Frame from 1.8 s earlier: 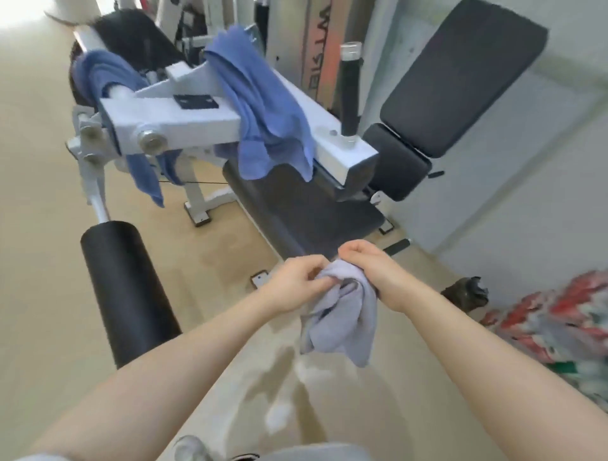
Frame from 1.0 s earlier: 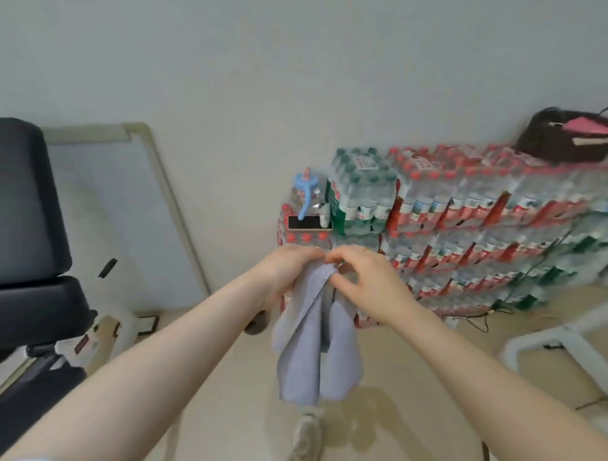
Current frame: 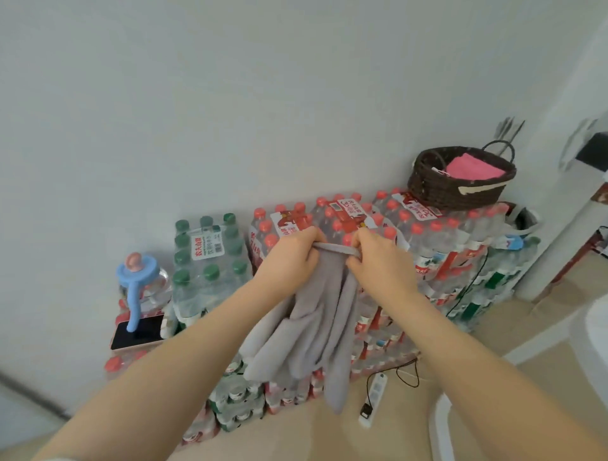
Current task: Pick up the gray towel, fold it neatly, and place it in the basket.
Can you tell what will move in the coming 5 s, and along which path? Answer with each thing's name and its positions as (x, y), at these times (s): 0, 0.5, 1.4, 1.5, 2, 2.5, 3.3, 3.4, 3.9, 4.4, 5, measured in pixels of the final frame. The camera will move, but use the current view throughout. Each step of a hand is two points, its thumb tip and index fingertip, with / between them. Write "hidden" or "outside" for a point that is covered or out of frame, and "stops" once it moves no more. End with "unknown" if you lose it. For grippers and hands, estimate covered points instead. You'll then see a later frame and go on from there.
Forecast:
gray towel: (309, 318) (332, 263) (305, 239) (304, 239) (304, 229) (289, 225) (272, 231) (269, 233) (272, 234) (276, 237) (281, 237)
left hand: (308, 245)/(322, 245) (282, 232)/(278, 226) (265, 201)/(261, 201) (262, 213)/(259, 216) (255, 263)/(246, 251) (177, 195)/(178, 209) (178, 235)/(176, 247) (164, 242)/(160, 252) (251, 236)/(240, 224) (320, 237)/(308, 223) (325, 239)/(311, 226)
right hand: (352, 247)/(357, 244) (396, 207)/(385, 211) (311, 199)/(306, 200) (291, 209)/(285, 212) (250, 240)/(243, 234) (219, 213)/(217, 199) (186, 238)/(182, 224) (193, 243)/(188, 226) (279, 230)/(283, 219) (357, 229)/(362, 219) (381, 236)/(386, 238)

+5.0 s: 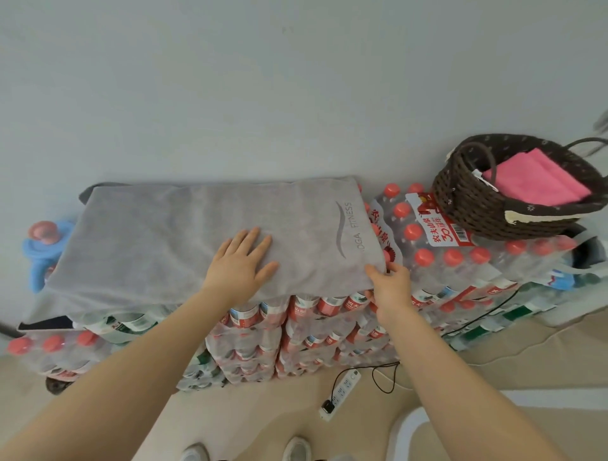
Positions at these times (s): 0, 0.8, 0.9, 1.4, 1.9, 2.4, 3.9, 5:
gray towel: (219, 242) (165, 240) (155, 240) (131, 234) (155, 227) (157, 231) (316, 165) (292, 187)
left hand: (277, 258)/(268, 230) (42, 288)/(52, 306) (41, 293)/(44, 307) (122, 228)/(126, 222) (160, 225)/(166, 230) (165, 228)/(163, 230) (200, 54)/(207, 52) (192, 183)/(188, 188)
right hand: (365, 263)/(374, 263) (127, 258)/(130, 242) (131, 260)/(130, 249) (135, 224)/(133, 227) (165, 227)/(162, 229) (171, 242)/(155, 228) (495, 111)/(515, 82) (407, 178)/(395, 175)

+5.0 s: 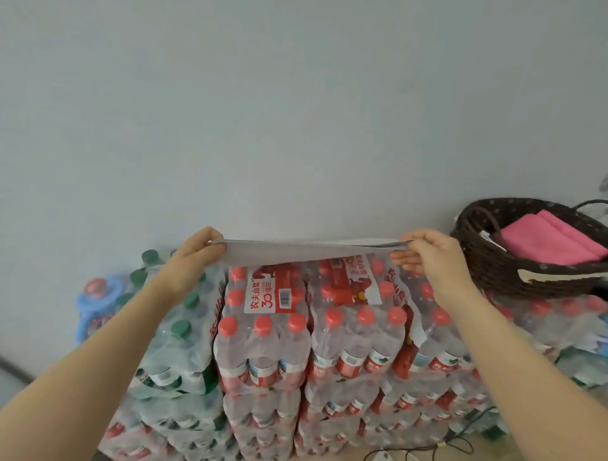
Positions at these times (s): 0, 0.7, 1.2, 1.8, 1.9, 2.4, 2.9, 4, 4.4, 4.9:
gray towel: (309, 250) (304, 295) (304, 287) (299, 285) (297, 286) (294, 285) (306, 287) (363, 275) (347, 281) (340, 281)
left hand: (227, 247)/(223, 252) (232, 305)/(228, 310) (235, 261)/(235, 264) (238, 251)/(231, 255) (238, 253)/(231, 256) (264, 258)/(266, 260) (274, 262)/(267, 244) (401, 300)/(392, 264) (342, 252)/(343, 240) (338, 253)/(341, 240)
right hand: (412, 241)/(399, 239) (397, 294)/(397, 300) (370, 250)/(369, 256) (361, 246)/(365, 249) (361, 247)/(365, 249) (320, 262)/(311, 249) (356, 258)/(367, 246) (410, 256)/(412, 254) (356, 272)/(357, 270) (340, 280)/(346, 252)

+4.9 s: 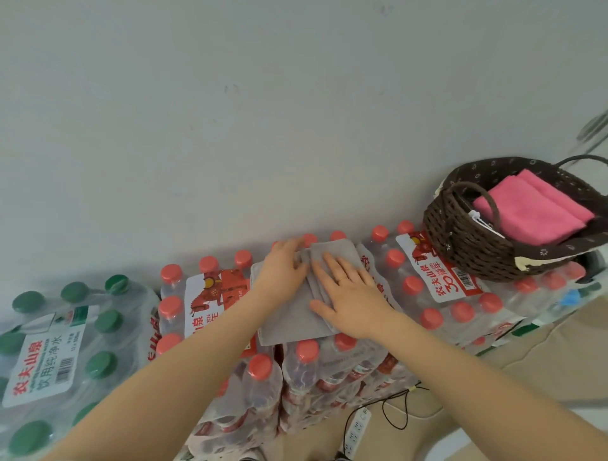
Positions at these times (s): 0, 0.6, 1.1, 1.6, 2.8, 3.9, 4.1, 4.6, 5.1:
gray towel: (309, 295) (300, 291) (303, 283) (333, 281) (338, 280) (557, 159) (533, 193) (519, 207) (518, 214)
left hand: (302, 258)/(304, 237) (278, 260)/(258, 250) (279, 269)/(285, 270) (350, 257)/(356, 273) (335, 290)/(343, 248) (532, 140)/(526, 129) (513, 185)/(525, 168) (499, 200)/(511, 178) (480, 216)/(513, 192)
right hand: (310, 297)/(312, 255) (304, 275)/(313, 242) (322, 300)/(321, 275) (352, 250)/(334, 272) (327, 340)/(347, 280) (565, 185)/(582, 177) (549, 216)/(568, 212) (530, 233)/(548, 214) (513, 242)/(545, 226)

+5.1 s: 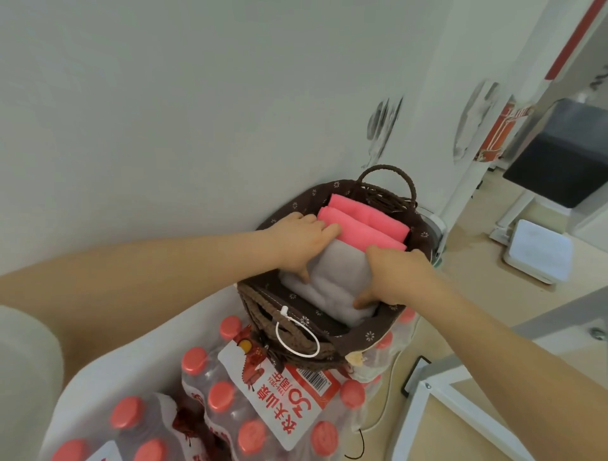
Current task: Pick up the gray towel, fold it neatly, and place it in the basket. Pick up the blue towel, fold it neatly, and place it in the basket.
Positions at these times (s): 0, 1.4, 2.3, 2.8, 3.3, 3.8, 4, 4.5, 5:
gray towel: (334, 278) (347, 255) stops
left hand: (309, 272)/(331, 229) outside unknown
right hand: (349, 299)/(372, 264) outside unknown

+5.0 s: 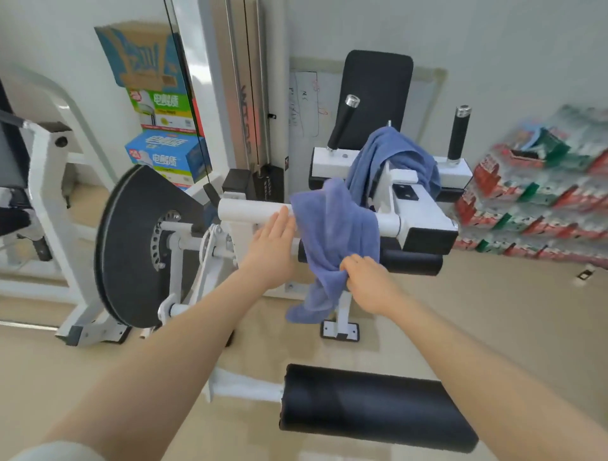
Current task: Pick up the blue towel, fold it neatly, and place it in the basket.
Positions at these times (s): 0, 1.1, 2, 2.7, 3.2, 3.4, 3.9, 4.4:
blue towel: (333, 242) outside outside outside outside outside outside outside
left hand: (294, 250)/(291, 208) outside outside outside outside outside outside outside
right hand: (354, 275)/(347, 273) outside outside outside outside outside outside outside

